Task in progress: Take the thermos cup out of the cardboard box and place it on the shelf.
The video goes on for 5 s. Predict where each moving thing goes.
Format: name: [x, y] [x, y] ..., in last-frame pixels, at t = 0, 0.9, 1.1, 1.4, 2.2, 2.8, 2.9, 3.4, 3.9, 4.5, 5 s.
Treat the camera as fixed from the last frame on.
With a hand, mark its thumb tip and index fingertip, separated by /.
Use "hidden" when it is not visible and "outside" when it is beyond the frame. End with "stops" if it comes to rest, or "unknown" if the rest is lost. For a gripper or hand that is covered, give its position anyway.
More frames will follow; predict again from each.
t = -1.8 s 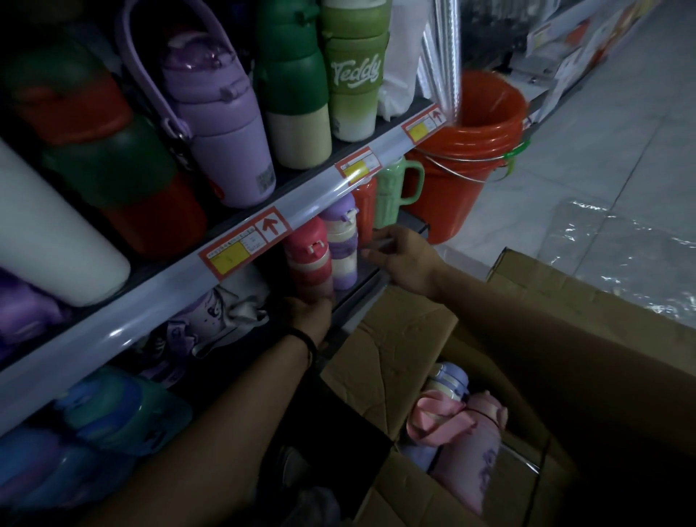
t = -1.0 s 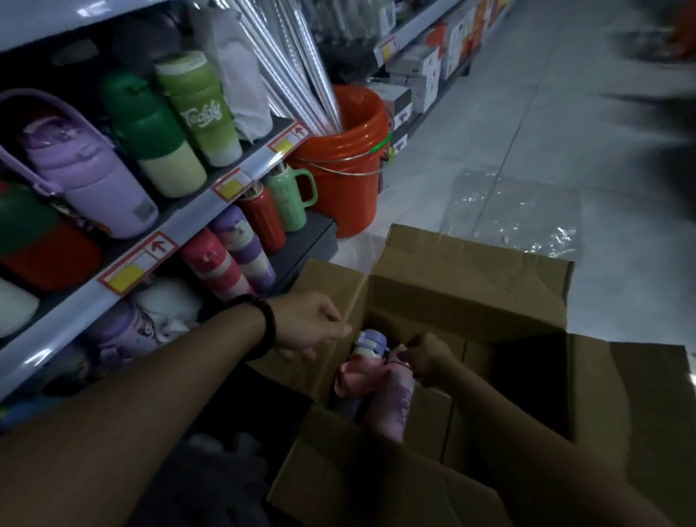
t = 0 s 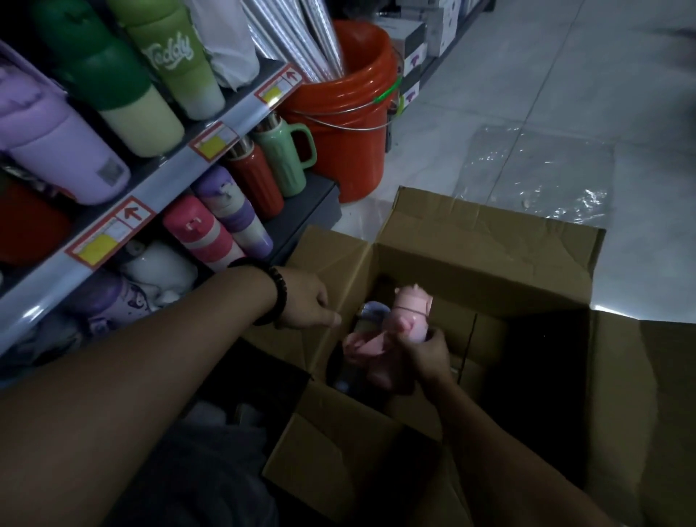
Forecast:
pale pink thermos with strap: [399, 337] [219, 258] [198, 291] [192, 309] [173, 278] [168, 284] [164, 283] stops
lavender and cream thermos: [361, 339] [361, 339] [361, 339] [361, 339] [361, 339] [361, 339] [361, 339] [361, 339] [361, 345] [367, 338] [343, 302]
left hand: [344, 320]/[321, 317] [223, 302]/[213, 243] [223, 322]/[212, 277] [221, 333]/[207, 302] [203, 297]/[162, 285] [204, 306]/[162, 308] [208, 312]/[190, 322] [277, 283]/[272, 295] [365, 337]/[347, 334] [353, 318]/[342, 318] [268, 362]/[259, 365]
right hand: [391, 330]/[413, 331] [221, 247]/[236, 245] [191, 284]/[226, 272] [206, 301]/[209, 298] [245, 329]/[238, 325] [252, 324]/[248, 324] [263, 318]/[258, 318] [343, 300]/[339, 299] [364, 336]/[373, 346] [350, 341]/[371, 347] [326, 305]/[357, 293]

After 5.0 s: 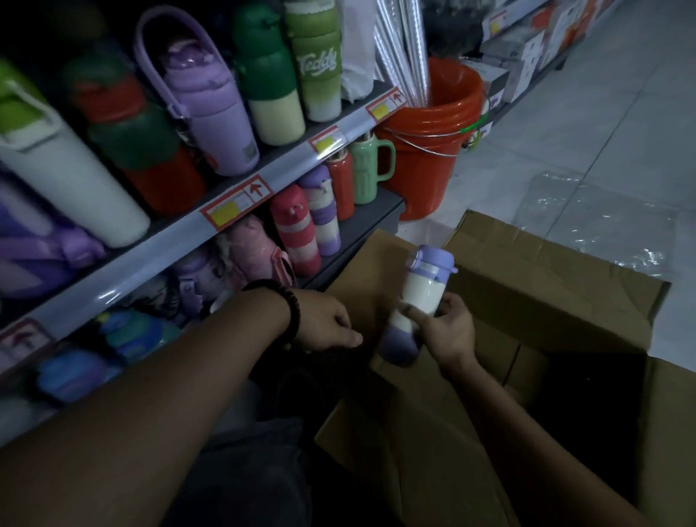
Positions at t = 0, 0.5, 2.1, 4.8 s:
lavender and cream thermos: [418, 304] [393, 263] [201, 314] hidden
left hand: [365, 340]/[346, 343] [296, 315]/[280, 327] [203, 344]/[199, 336] unknown
right hand: [402, 304]/[428, 300] [367, 261]/[411, 248] [173, 332]/[204, 285] unknown

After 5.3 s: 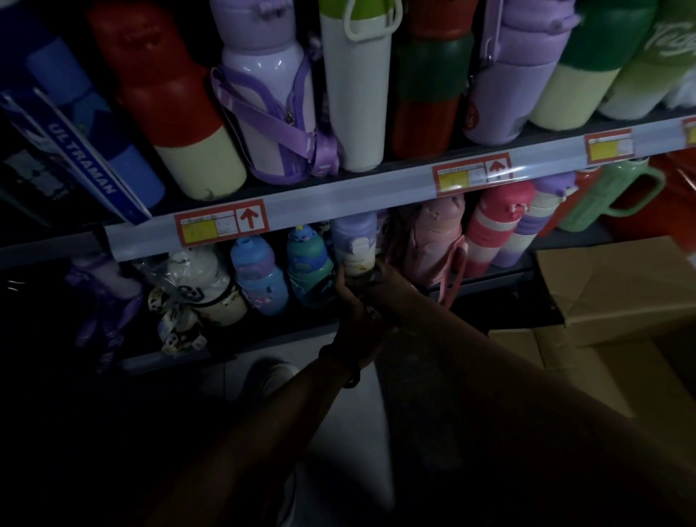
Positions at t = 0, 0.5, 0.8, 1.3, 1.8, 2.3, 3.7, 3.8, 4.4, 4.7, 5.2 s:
pale pink thermos with strap: [434, 241] [438, 234] [435, 245] [423, 237] [412, 243] [408, 239] [404, 247] stops

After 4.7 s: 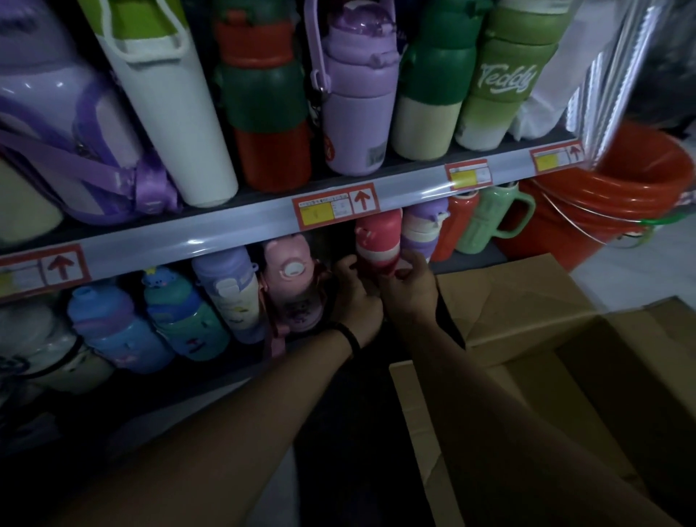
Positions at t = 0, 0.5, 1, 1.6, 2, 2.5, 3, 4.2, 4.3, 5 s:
hot pink striped thermos: [378, 252] [372, 256] [368, 262] [353, 263] [343, 263] stops
purple striped thermos: [421, 231] [421, 231] [421, 231] [421, 231] [421, 231] [421, 231] [421, 231] [424, 241] [421, 242] [416, 249]
left hand: [380, 289]/[356, 261] [377, 290]/[345, 260] [373, 315]/[343, 276] [364, 332]/[332, 275] [375, 332]/[332, 287] [365, 334]/[330, 276] [374, 335]/[327, 281] [430, 298]/[400, 244] [433, 295]/[394, 245] [422, 302]/[386, 255]
right hand: [372, 269]/[388, 257] [360, 280]/[379, 256] [351, 280]/[374, 258] [351, 283]/[370, 257] [344, 279]/[357, 258] [334, 282]/[358, 260] [340, 284]/[357, 260] [417, 269]/[431, 247] [420, 271]/[432, 252] [405, 272]/[419, 256]

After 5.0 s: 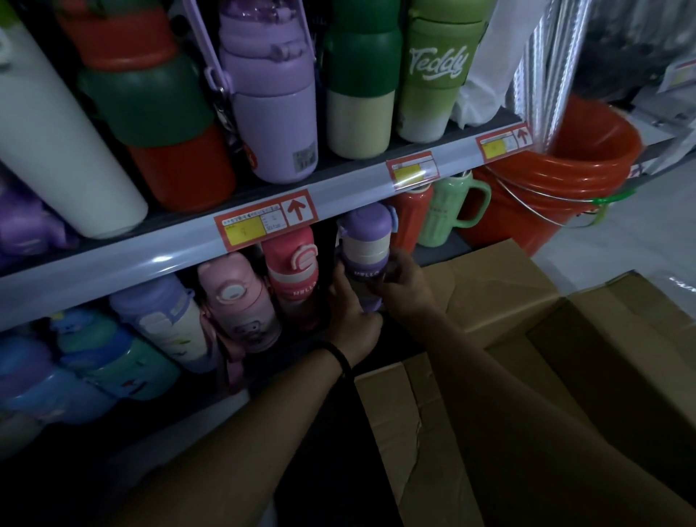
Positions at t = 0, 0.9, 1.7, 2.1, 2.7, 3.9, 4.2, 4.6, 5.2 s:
purple striped thermos: [365, 255] [354, 256] [342, 259] [342, 259] [340, 270] stops
left hand: [379, 310]/[339, 261] [382, 331]/[336, 282] [381, 324]/[329, 276] [379, 321]/[327, 287] [358, 347]/[342, 311] outside unknown
right hand: [360, 279]/[376, 258] [352, 278]/[370, 264] [336, 288]/[364, 271] [339, 292]/[355, 260] [357, 306]/[358, 312] outside unknown

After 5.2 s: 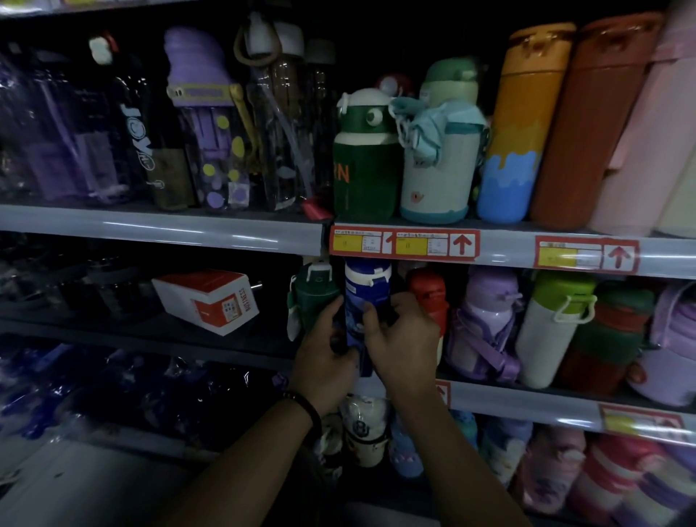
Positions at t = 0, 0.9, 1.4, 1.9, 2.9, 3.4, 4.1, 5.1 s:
left hand: [356, 340]/[355, 293] [363, 356]/[347, 302] [378, 359]/[357, 292] [368, 360]/[371, 298] [364, 362]/[371, 308] [359, 367]/[367, 321] [358, 368]/[367, 321] [363, 377]/[368, 365]
right hand: [370, 304]/[388, 309] [389, 311]/[399, 286] [373, 325]/[387, 278] [368, 324]/[382, 284] [364, 328]/[385, 275] [366, 329]/[383, 278] [347, 315]/[389, 277] [372, 329]/[390, 305]

